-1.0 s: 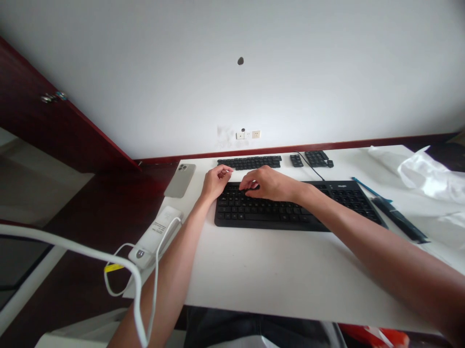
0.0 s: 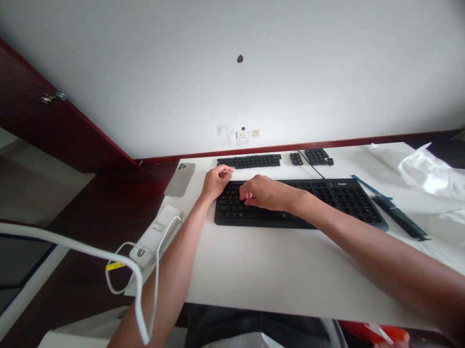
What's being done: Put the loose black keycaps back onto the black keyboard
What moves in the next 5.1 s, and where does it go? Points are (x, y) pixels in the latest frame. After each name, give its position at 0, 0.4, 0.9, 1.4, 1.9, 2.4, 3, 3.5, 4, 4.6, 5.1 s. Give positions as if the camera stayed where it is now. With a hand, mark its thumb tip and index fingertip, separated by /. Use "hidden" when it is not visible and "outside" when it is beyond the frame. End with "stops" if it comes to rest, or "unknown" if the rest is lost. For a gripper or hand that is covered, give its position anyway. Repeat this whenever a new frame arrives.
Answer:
right hand: (249, 200)/(245, 204) (252, 198)/(252, 209) (242, 204)/(242, 213) (240, 216)/(241, 214) (237, 206)/(234, 206) (233, 208)/(233, 207) stops

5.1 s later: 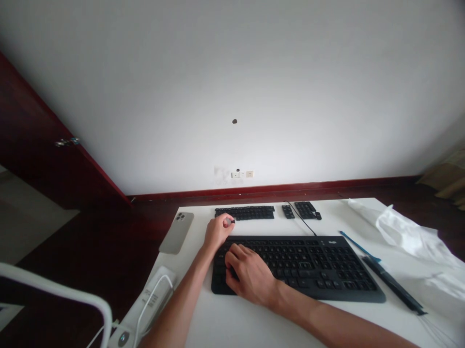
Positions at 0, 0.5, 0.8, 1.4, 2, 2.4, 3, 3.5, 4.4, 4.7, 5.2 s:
black keycap: (233, 222) (232, 221) (233, 222) (232, 220) (232, 221) (232, 221) (232, 223) (234, 221) (239, 231) (239, 232) (242, 233)
left hand: (231, 225)/(233, 222) (231, 225)/(232, 222) (232, 225)/(233, 222) (232, 225)/(232, 222) (231, 225)/(232, 222) (231, 225)/(232, 222) (231, 225)/(232, 222) (236, 221)/(238, 221) (243, 235)/(240, 219) stops
right hand: (230, 272)/(230, 270) (230, 271)/(230, 270) (228, 271)/(230, 269) (230, 271)/(230, 269) (230, 271)/(229, 270) (229, 271)/(230, 271) (229, 271)/(230, 270) (233, 263)/(232, 267) (244, 235)/(239, 233) stops

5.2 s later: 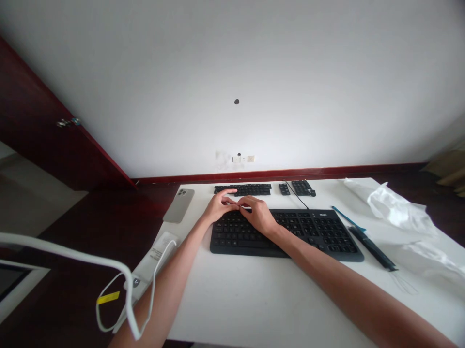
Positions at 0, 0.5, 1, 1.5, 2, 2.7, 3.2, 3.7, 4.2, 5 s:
left hand: (239, 207)/(236, 191) (239, 208)/(237, 191) (239, 208)/(237, 189) (237, 198)/(238, 190) (237, 199)/(239, 198) stops
right hand: (241, 207)/(236, 207) (241, 208)/(238, 208) (242, 208)/(238, 209) (243, 210)/(237, 206) (251, 227)/(247, 226) (247, 230)/(241, 229) stops

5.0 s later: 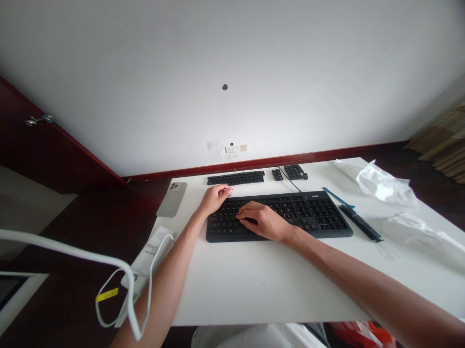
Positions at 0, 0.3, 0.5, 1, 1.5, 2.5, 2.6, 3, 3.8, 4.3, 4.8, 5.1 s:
black keycap: hidden hidden hidden hidden hidden (228, 186) (228, 186) (228, 188) (228, 192) (228, 188) (235, 195) (241, 198)
left hand: (232, 189)/(234, 190) (232, 190)/(234, 190) (232, 189)/(234, 190) (232, 189)/(234, 191) (231, 192)/(234, 190) (228, 192)/(230, 186) (228, 192)/(231, 183) (228, 192)/(231, 186) (225, 192)/(228, 191) (226, 190)/(230, 189) (233, 195)/(236, 194) (239, 199)/(242, 192)
right hand: (243, 221)/(236, 221) (242, 220)/(237, 220) (242, 219)/(237, 220) (243, 224)/(240, 226) (245, 222)/(238, 222) (248, 220)/(238, 221) (248, 220)/(238, 220) (248, 220)/(238, 220) (247, 219)/(238, 221) (248, 219)/(238, 221) (249, 217)/(238, 214) (249, 209)/(243, 208)

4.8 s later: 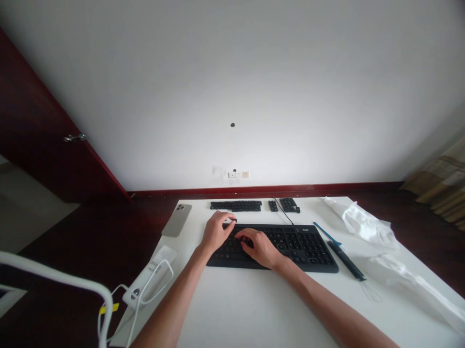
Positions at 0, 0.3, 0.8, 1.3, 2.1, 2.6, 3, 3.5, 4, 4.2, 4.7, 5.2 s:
black keycap: (235, 221) (239, 225) (241, 226) (244, 223) hidden hidden hidden hidden hidden hidden hidden hidden
left hand: (233, 222)/(235, 221) (238, 226)/(241, 220) (241, 230)/(242, 220) (231, 218)/(233, 215) (227, 213)/(228, 217) (227, 216)/(229, 218) (226, 219)/(227, 220) (228, 223)/(230, 223) stops
right hand: (245, 244)/(236, 240) (246, 236)/(241, 235) (246, 234)/(241, 232) (247, 228)/(239, 219) (245, 233)/(237, 225) (245, 236)/(238, 230) (246, 237)/(239, 232) (248, 242)/(242, 237) (246, 245)/(240, 244) (245, 245)/(241, 245) (244, 244)/(239, 245) (243, 242)/(241, 249)

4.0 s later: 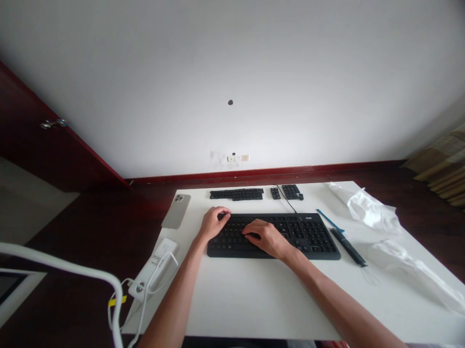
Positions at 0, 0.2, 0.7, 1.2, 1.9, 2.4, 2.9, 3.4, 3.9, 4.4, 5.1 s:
left hand: (228, 215)/(231, 213) (228, 215)/(231, 214) (228, 215)/(231, 214) (228, 214)/(231, 214) (228, 214)/(231, 214) (228, 214)/(230, 214) (229, 214)/(231, 214) (228, 211)/(230, 210) (232, 207)/(234, 199) (230, 207)/(233, 199) (229, 206)/(232, 206)
right hand: (248, 236)/(242, 236) (247, 236)/(242, 237) (246, 235)/(241, 237) (245, 234)/(243, 240) (244, 235)/(244, 241) (246, 239)/(244, 246) (251, 234)/(242, 236) stops

